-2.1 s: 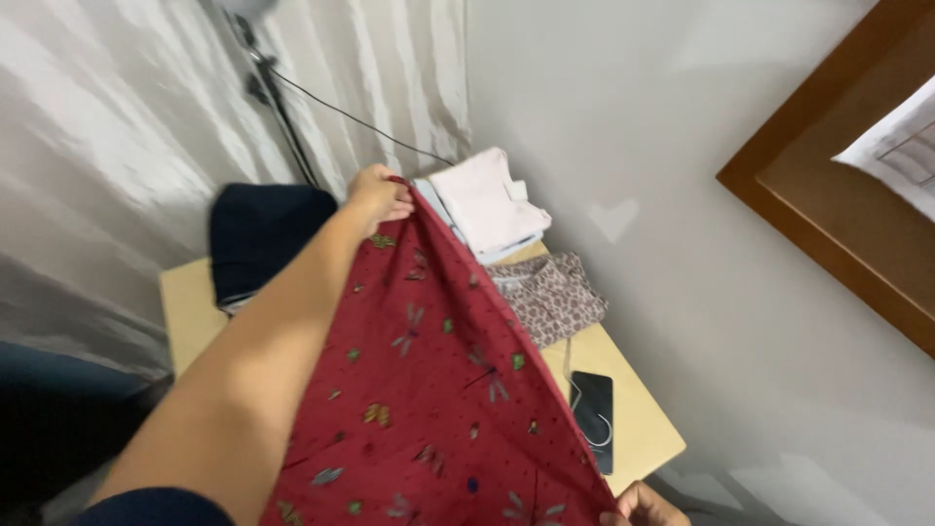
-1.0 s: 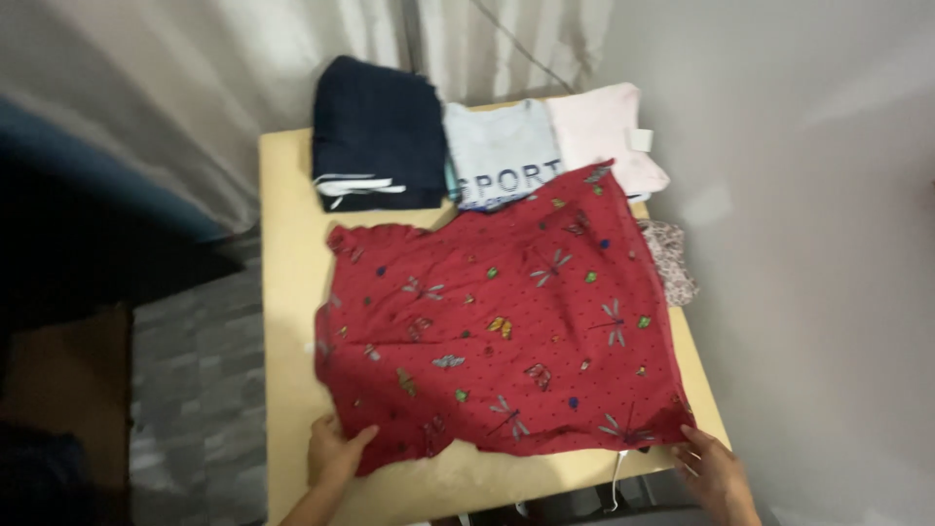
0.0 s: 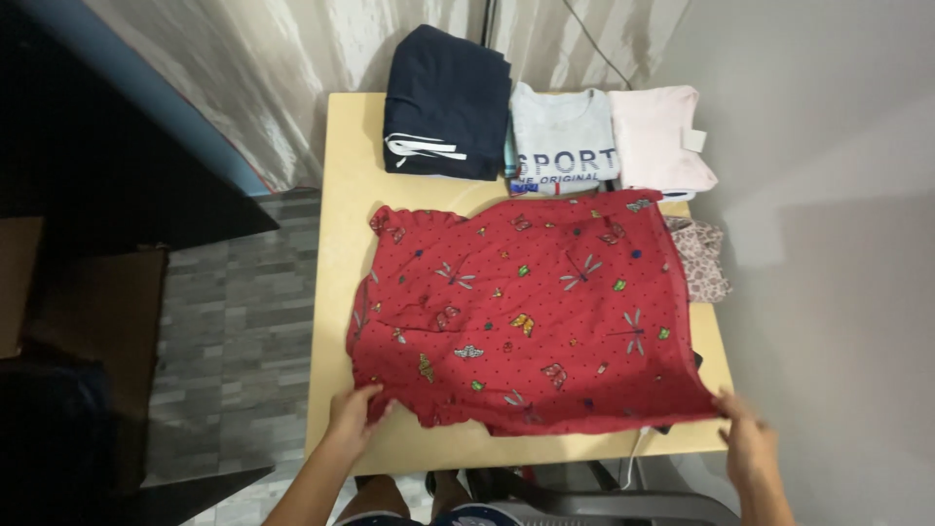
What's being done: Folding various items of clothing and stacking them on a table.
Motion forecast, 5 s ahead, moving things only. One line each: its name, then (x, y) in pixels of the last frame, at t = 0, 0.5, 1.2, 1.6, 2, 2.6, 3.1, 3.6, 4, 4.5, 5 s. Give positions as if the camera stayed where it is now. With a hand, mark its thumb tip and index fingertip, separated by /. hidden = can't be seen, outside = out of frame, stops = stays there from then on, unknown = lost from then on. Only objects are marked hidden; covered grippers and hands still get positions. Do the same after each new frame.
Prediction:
red insect-print shirt: (523, 321) (526, 287) (527, 286) (527, 289) (516, 305) (496, 329) (493, 328) (491, 321) (494, 323) (502, 345) (488, 349)
left hand: (382, 388)/(377, 380) (366, 317)/(354, 311) (385, 354)/(362, 342) (379, 352)/(367, 349) (353, 361)/(337, 359) (322, 395)/(306, 391) (470, 379)/(462, 346) (393, 304)/(381, 284) (381, 258)/(360, 236) (332, 322)/(352, 313) (377, 357)/(362, 336)
right hand: (717, 399)/(714, 394) (676, 315)/(679, 312) (666, 341)/(672, 338) (690, 350)/(688, 353) (679, 380)/(684, 388) (662, 414)/(669, 415) (634, 377)/(634, 371) (637, 326)/(647, 312) (616, 235)/(630, 242) (649, 362)/(648, 362) (630, 345)/(639, 349)

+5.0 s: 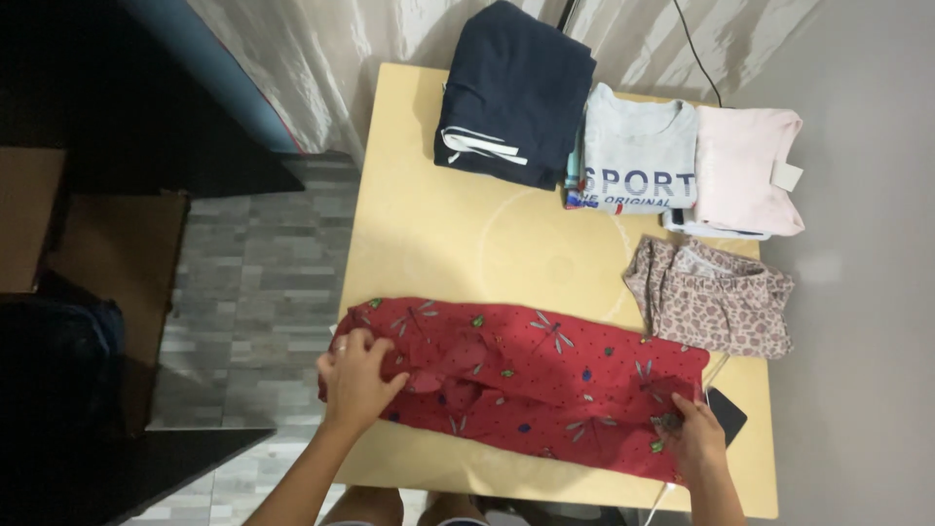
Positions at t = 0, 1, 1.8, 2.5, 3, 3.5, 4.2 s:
red insect-print shirt: (523, 383) (525, 391) (516, 384) (506, 386) (510, 388) (500, 385) (474, 376)
left hand: (405, 379)/(392, 354) (378, 327)/(358, 335) (360, 305)/(353, 315) (359, 350)/(344, 332) (519, 445)/(516, 418) (565, 428)/(570, 406) (548, 411)/(534, 356)
right hand: (675, 397)/(684, 404) (667, 452)/(680, 442) (671, 443)/(684, 442) (676, 461)/(693, 463) (670, 448)/(704, 457) (646, 444)/(650, 417) (611, 432)/(619, 427)

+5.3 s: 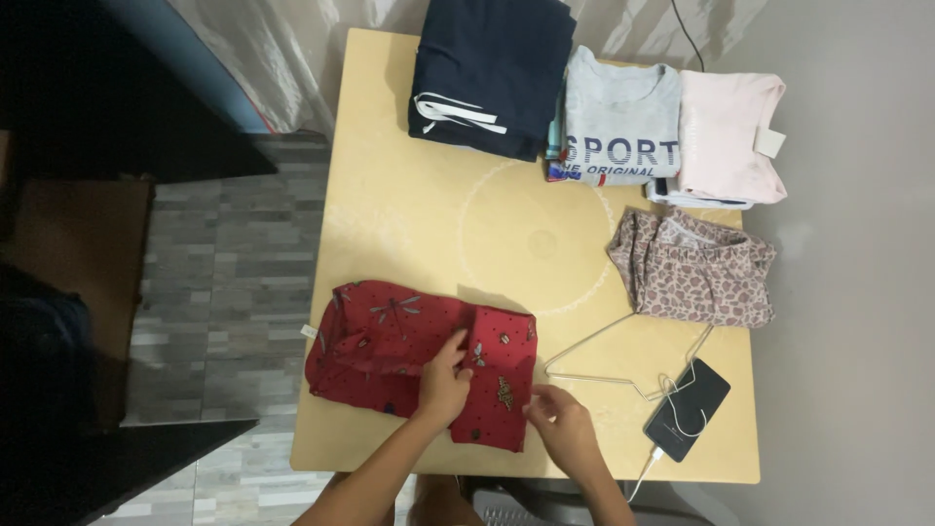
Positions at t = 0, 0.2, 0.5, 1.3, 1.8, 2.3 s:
red insect-print shirt: (421, 362) (419, 361) (409, 361) (330, 324) (321, 321) (300, 289)
left hand: (467, 372)/(463, 332) (455, 367)/(447, 325) (475, 379)/(474, 362) (338, 326)/(341, 312) (326, 357)/(339, 325) (319, 305)/(338, 293)
right hand: (527, 408)/(528, 394) (517, 397)/(526, 393) (491, 385)/(499, 378) (350, 357)/(354, 320) (348, 341)/(379, 310) (305, 347)/(300, 319)

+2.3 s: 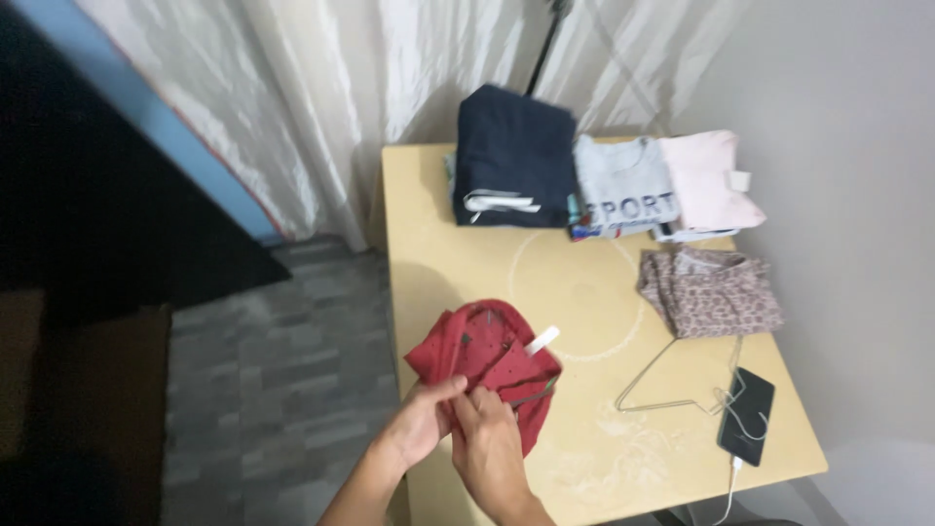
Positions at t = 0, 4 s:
red insect-print shirt: (489, 368) (782, 177)
right hand: (462, 424)/(454, 400) (739, 410)/(745, 399)

